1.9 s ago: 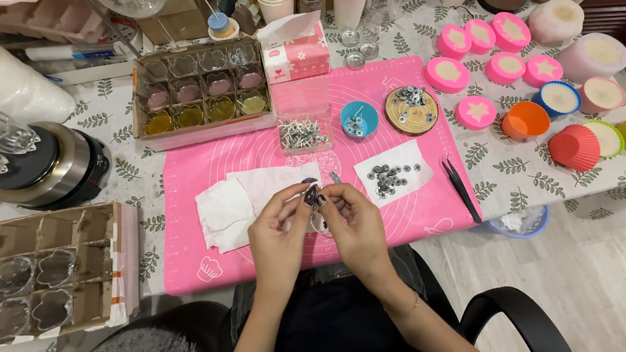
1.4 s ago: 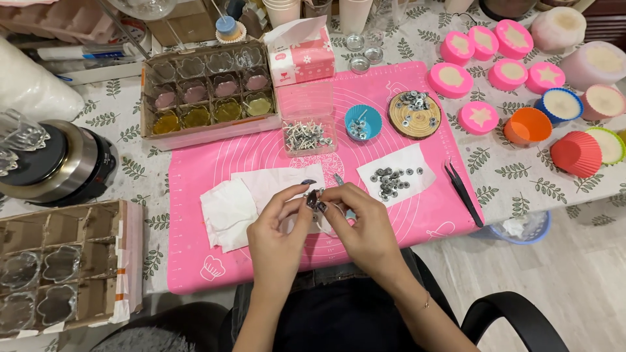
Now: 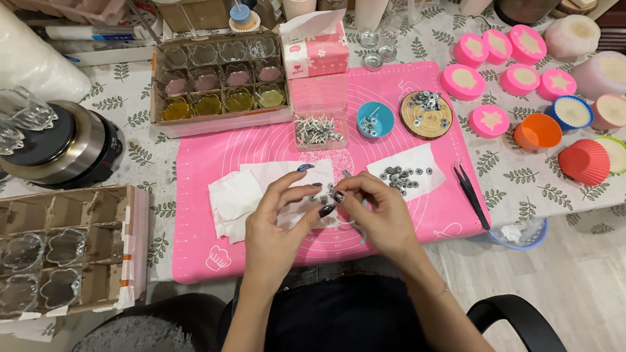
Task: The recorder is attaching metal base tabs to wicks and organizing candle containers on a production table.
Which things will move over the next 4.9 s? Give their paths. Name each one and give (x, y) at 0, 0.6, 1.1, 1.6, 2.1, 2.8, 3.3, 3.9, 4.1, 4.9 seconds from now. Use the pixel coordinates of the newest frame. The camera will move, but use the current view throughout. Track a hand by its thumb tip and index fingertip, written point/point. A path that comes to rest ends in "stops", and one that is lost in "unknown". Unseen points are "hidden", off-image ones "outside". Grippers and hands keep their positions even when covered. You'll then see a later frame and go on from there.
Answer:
light blue scissors: (352, 186) (352, 186) (358, 200) (359, 192) (317, 237) (361, 230) (358, 228) (389, 204) (374, 209) (353, 188)
white wick string: (330, 202) (315, 220) (305, 216) (297, 214) (297, 206) (330, 186) hidden hidden hidden (249, 216)
round metal wick tab: (333, 195) (327, 206) (323, 216) (323, 216) (314, 204) (339, 189) (330, 138) hidden hidden hidden
left hand: (321, 212)/(304, 173) (308, 201)/(299, 175) (300, 199)/(292, 181) (285, 193)/(278, 176) (292, 193)/(286, 177) (330, 188)/(324, 177) (319, 145)/(319, 125) (343, 211)/(346, 188) (335, 201)/(334, 179) (311, 201)/(309, 175)
right hand: (343, 200)/(338, 191) (351, 199)/(346, 193) (364, 221)/(374, 203) (363, 208)/(361, 178) (325, 252)/(322, 207) (361, 238)/(342, 204) (351, 244)/(343, 209) (389, 222)/(392, 196) (369, 220)/(373, 200) (359, 200)/(354, 190)

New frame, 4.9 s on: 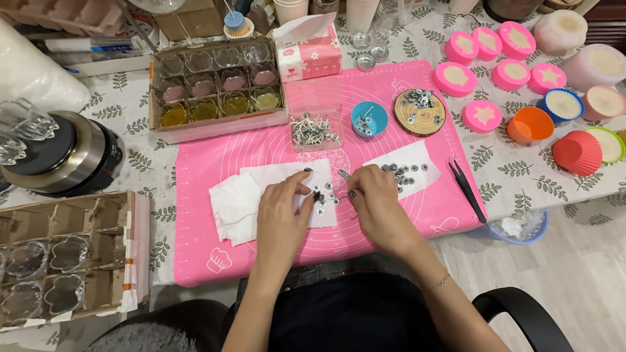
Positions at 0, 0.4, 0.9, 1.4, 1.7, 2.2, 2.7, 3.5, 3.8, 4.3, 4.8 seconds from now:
light blue scissors: (348, 179) (371, 187) stops
white wick string: (248, 216) (304, 199) (299, 195) (311, 192) (315, 192) (313, 192) (314, 193) (316, 193) (317, 193) (319, 202) (315, 203)
round metal wick tab: hidden (356, 184) (350, 188) (317, 196) (320, 194) (317, 192) (315, 195) (318, 193) (319, 192) (322, 200) (327, 201)
left hand: (310, 199)/(307, 173) (304, 199)/(300, 179) (296, 193)/(290, 177) (297, 196)/(305, 181) (304, 193)/(307, 179) (304, 193)/(309, 179) (303, 195)/(312, 186) (306, 196)/(309, 181) (311, 198)/(312, 183) (312, 198)/(306, 181) (310, 209)/(299, 185)
right hand: (358, 196)/(352, 186) (361, 184)/(355, 164) (353, 191)/(348, 170) (325, 202)/(322, 193) (329, 202)/(328, 194) (324, 200)/(325, 192) (323, 201)/(323, 195) (324, 200)/(322, 196) (325, 198)/(323, 194) (329, 204)/(334, 174) (333, 202)/(332, 176)

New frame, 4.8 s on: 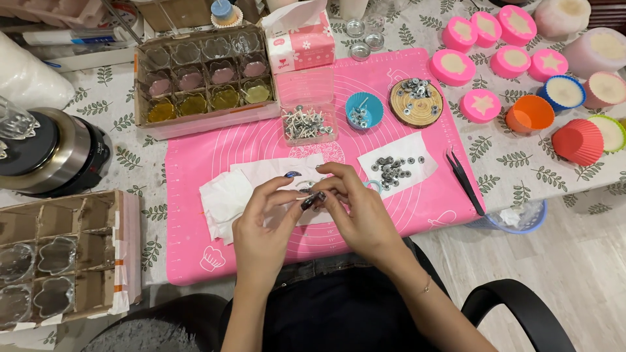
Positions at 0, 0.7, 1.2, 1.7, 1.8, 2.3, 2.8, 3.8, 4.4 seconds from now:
light blue scissors: (369, 186) (350, 191) (345, 191) (316, 233) (317, 233) (317, 229) (333, 221) (347, 189) (337, 175)
white wick string: (305, 198) (299, 188) (294, 181) (293, 176) (293, 175) (298, 180) hidden hidden hidden
round metal wick tab: (318, 197) (315, 195) (303, 191) (302, 191) (302, 191) (304, 190) hidden hidden hidden
left hand: (301, 204)/(288, 180) (288, 199)/(281, 179) (286, 199)/(278, 180) (291, 195)/(280, 178) (291, 195)/(280, 180) (295, 196)/(283, 182) (278, 151)/(276, 139) (303, 192)/(306, 165) (299, 195)/(301, 171)
right hand: (324, 197)/(322, 171) (362, 206)/(364, 187) (352, 209)/(354, 175) (329, 245)/(313, 222) (329, 242)/(312, 222) (325, 240)/(307, 224) (349, 224)/(313, 227) (347, 208)/(354, 184) (317, 195)/(307, 182)

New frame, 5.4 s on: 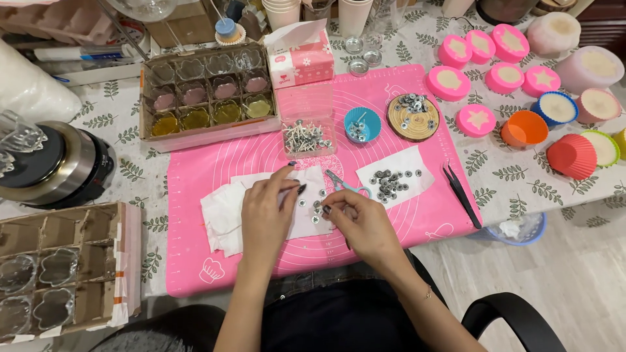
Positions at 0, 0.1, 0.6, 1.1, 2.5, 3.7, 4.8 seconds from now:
light blue scissors: (344, 186) (344, 186) (344, 186) (344, 186) (345, 188) (321, 217) (316, 217)
white wick string: (292, 188) (293, 184) (302, 194) (305, 200) (309, 199) (298, 187) (304, 190)
round metal wick tab: (323, 206) (325, 200) (311, 196) (308, 199) (319, 202) (303, 203) (304, 201)
left hand: (296, 190)/(290, 168) (291, 190)/(282, 166) (293, 198)/(296, 180) (297, 198)/(290, 178) (300, 200)/(292, 183) (287, 184)/(263, 160) (294, 194)/(268, 174)
right hand: (329, 212)/(326, 207) (334, 203)/(328, 198) (316, 200)/(318, 191) (317, 204)/(317, 182) (356, 201)/(359, 181) (331, 227)/(310, 216) (325, 223)/(300, 225)

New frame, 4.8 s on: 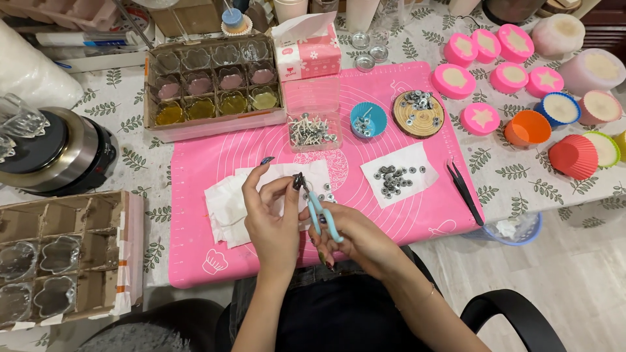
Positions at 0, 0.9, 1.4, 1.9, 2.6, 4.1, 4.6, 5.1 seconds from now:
light blue scissors: (318, 210) (349, 204) (349, 195) (336, 174) stops
white wick string: (306, 183) (278, 185) (291, 176) (281, 173) (281, 185) (319, 192) (315, 191) (322, 189)
round metal wick tab: (306, 194) (305, 198) (305, 198) (305, 198) (324, 127) hidden hidden hidden
round metal wick tab: hidden hidden hidden hidden hidden (339, 201) (322, 193) (327, 188)
left hand: (296, 187)/(269, 165) (281, 190)/(270, 168) (295, 178)/(287, 155) (278, 174)/(274, 158) (266, 185)/(260, 173) (311, 194)/(302, 170) (303, 193)/(304, 183) (309, 194)/(311, 180)
right hand: (326, 216)/(301, 218) (354, 228)/(348, 189) (360, 211)/(357, 188) (317, 200)/(313, 185) (330, 135)/(329, 116) (346, 207)/(343, 202) (330, 198)/(325, 192) (341, 191)/(334, 187)

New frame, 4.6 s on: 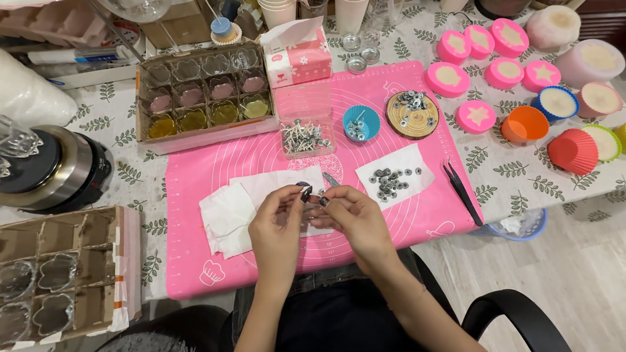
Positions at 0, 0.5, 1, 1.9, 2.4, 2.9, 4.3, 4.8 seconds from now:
light blue scissors: (333, 182) (333, 182) (333, 182) (333, 182) (333, 182) hidden (329, 193) (320, 225)
white wick string: (313, 197) (319, 195) (307, 193) (311, 199) (315, 201) (316, 204) (290, 199) (289, 200)
round metal wick tab: (320, 198) (324, 193) (313, 195) (312, 201) (317, 205) (319, 203) (301, 204) (301, 207)
left hand: (301, 199)/(301, 189) (306, 201)/(308, 187) (293, 198)/(307, 189) (300, 203)/(313, 192) (306, 205)/(313, 192) (306, 207)/(308, 199) (282, 200)/(281, 198) (277, 194)/(285, 199)
right hand: (328, 203)/(323, 197) (339, 196)/(331, 192) (322, 202)/(322, 195) (320, 208)/(321, 199) (319, 210)/(321, 190) (324, 208)/(323, 187) (343, 211)/(353, 176) (331, 229)/(324, 205)

